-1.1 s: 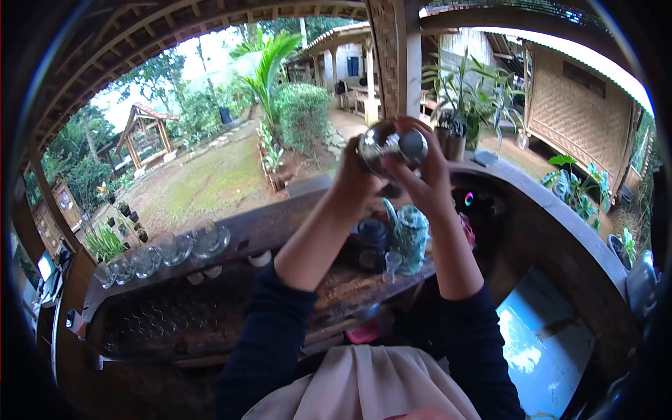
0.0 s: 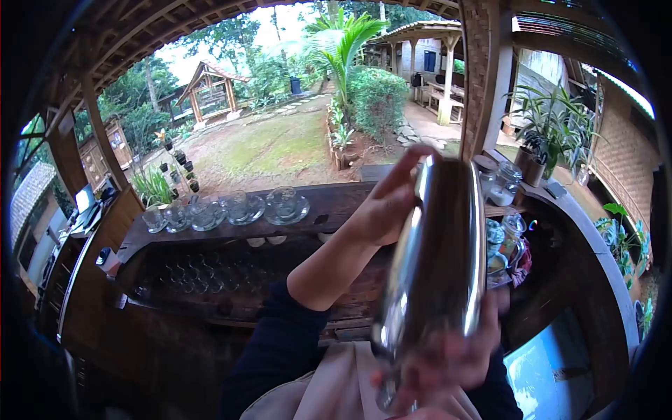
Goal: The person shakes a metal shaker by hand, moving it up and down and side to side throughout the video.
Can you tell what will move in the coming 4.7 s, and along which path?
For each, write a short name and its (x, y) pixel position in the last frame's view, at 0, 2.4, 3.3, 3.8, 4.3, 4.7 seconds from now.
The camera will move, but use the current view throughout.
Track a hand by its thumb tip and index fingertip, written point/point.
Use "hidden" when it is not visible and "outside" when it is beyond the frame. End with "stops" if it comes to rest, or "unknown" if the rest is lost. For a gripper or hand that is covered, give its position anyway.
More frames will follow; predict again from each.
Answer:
stainless steel cocktail shaker: (434, 268) (244, 240) (512, 260) (515, 193) (517, 188) (510, 183)
left hand: (412, 160)/(438, 151) (229, 209)/(249, 200) (461, 154)/(482, 146) (501, 174)/(513, 159) (504, 159)/(528, 166) (483, 148)/(512, 155)
right hand: (418, 267)/(427, 224) (236, 275)/(225, 248) (504, 329)/(550, 300) (522, 209)/(547, 180) (517, 202)/(540, 177) (505, 196)/(529, 171)

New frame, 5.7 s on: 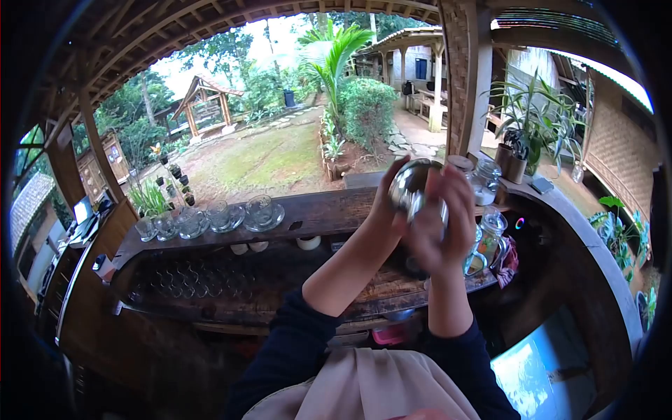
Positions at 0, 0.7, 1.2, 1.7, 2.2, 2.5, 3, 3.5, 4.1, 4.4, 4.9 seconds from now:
stainless steel cocktail shaker: (420, 199) (360, 199) (253, 200) (188, 224) (146, 251) (144, 257) (147, 253) (156, 253) (191, 241) (287, 171) (425, 156)
left hand: (397, 157)/(433, 157) (333, 152)/(364, 150) (243, 169)/(269, 168) (184, 216)/(196, 207) (144, 235)/(153, 223) (139, 239)/(152, 233) (147, 250)/(157, 240) (153, 250)/(165, 239) (180, 196)/(209, 186) (276, 150)/(298, 144) (413, 104)/(427, 104)
right hand: (414, 212)/(435, 177) (348, 231)/(361, 201) (237, 221)/(247, 191) (169, 250)/(166, 220) (134, 270)/(126, 248) (137, 279)/(127, 256) (137, 273)/(129, 254) (142, 263)/(143, 243) (196, 288)/(176, 287) (276, 205)/(266, 168) (419, 208)/(428, 154)

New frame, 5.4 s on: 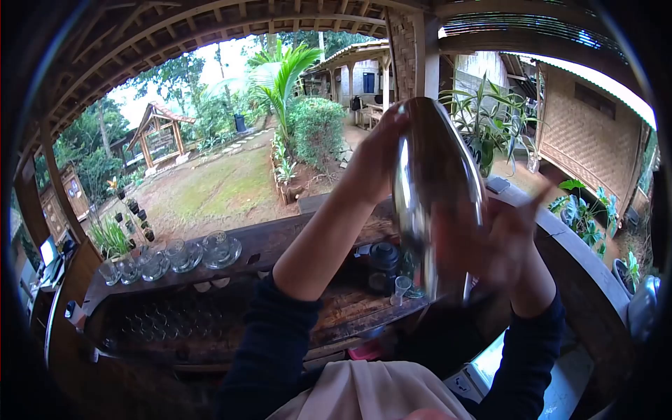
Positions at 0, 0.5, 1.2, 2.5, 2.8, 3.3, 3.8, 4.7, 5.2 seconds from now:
stainless steel cocktail shaker: (436, 194) (447, 231) (427, 165) (453, 162) (448, 306) (455, 262) (428, 194) (294, 269) (196, 290)
left hand: (402, 113)/(420, 109) (420, 123)/(451, 113) (396, 133)/(428, 133) (401, 119)/(433, 121) (404, 154)/(470, 149) (409, 142)/(464, 145) (396, 139)/(428, 134) (268, 238)/(304, 221) (179, 269)/(204, 255)
right hand: (442, 210)/(442, 174) (432, 217)/(444, 194) (422, 195)/(446, 142) (439, 179)/(467, 133) (407, 351)/(464, 356) (439, 261)/(468, 237) (444, 212)/(470, 180) (287, 309)/(286, 294) (191, 323)/(183, 306)

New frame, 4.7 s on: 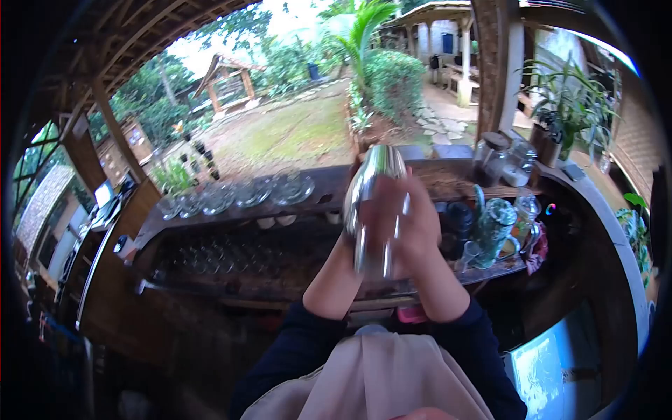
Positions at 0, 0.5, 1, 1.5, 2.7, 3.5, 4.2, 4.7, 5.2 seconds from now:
stainless steel cocktail shaker: (377, 208) (263, 221) (210, 228) (182, 225) (179, 211) (187, 193) (150, 194) (156, 195) (155, 197)
left hand: (352, 172)/(392, 160) (245, 200)/(275, 186) (207, 220)/(225, 210) (174, 220)/(188, 212) (174, 192)/(195, 173) (179, 195)/(197, 181) (153, 179)/(154, 168) (159, 179)/(177, 169) (161, 175)/(181, 170)
right hand: (363, 251)/(367, 233) (252, 255)/(246, 235) (190, 253)/(186, 225) (164, 243)/(167, 220) (171, 243)/(161, 236) (169, 203)/(166, 188) (143, 224)/(136, 208) (141, 217)/(132, 200) (136, 225)/(123, 209)

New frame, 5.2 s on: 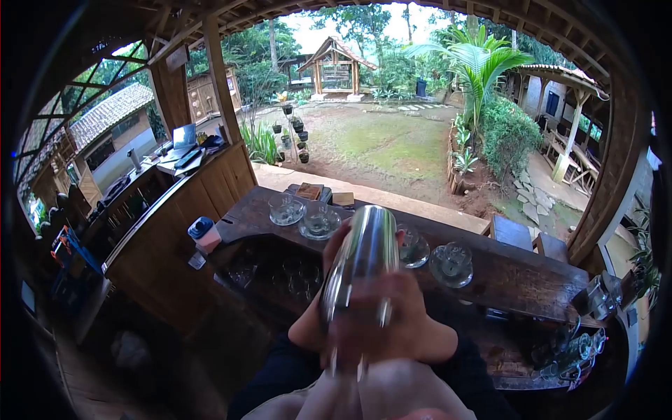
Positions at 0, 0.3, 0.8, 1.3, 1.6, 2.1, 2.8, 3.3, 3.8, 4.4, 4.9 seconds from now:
stainless steel cocktail shaker: (361, 283) (356, 250) (359, 247) (361, 269) (353, 271) (345, 302) (353, 353) (350, 378) (342, 388) (345, 343) (342, 339)
left hand: (350, 223)/(378, 224) (327, 222)/(352, 222) (320, 227)/(353, 217) (338, 224)/(360, 220) (316, 227)/(356, 220) (318, 263)/(349, 255) (326, 294)/(365, 297) (321, 302)/(379, 305) (291, 318)/(359, 316) (323, 290)/(366, 289) (329, 291)/(360, 294)
right hand: (342, 345)/(339, 335) (344, 289)/(350, 257) (354, 275)/(355, 248) (339, 299)/(350, 268) (338, 288)/(350, 265) (337, 339)/(339, 324) (348, 399)/(348, 400) outside (340, 417)/outside (340, 383)/(334, 382) (339, 380)/(339, 374)

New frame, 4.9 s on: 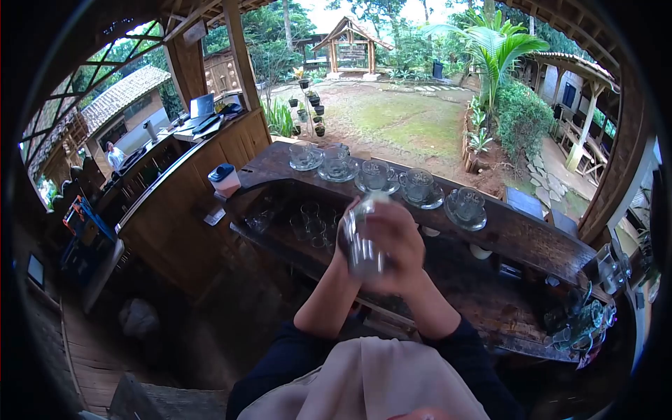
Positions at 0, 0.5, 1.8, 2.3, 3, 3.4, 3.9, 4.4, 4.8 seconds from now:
stainless steel cocktail shaker: (364, 236) (375, 223) (383, 234) (378, 224) (384, 267) (383, 225) (383, 234) (387, 244) (387, 218)
left hand: (350, 200)/(381, 201) (358, 203)/(375, 197) (344, 192)/(372, 173) (357, 190)/(378, 182) (351, 206)/(395, 196) (346, 186)/(384, 185) (347, 192)/(383, 187) (354, 192)/(393, 187) (361, 196)/(391, 194)
right hand: (362, 272)/(364, 253) (364, 257)/(372, 230) (369, 302)/(379, 294) (371, 265)/(381, 236) (366, 314)/(370, 318) (372, 256)/(386, 231) (382, 264)/(391, 247) (375, 278)/(384, 258) (376, 248)/(385, 217)

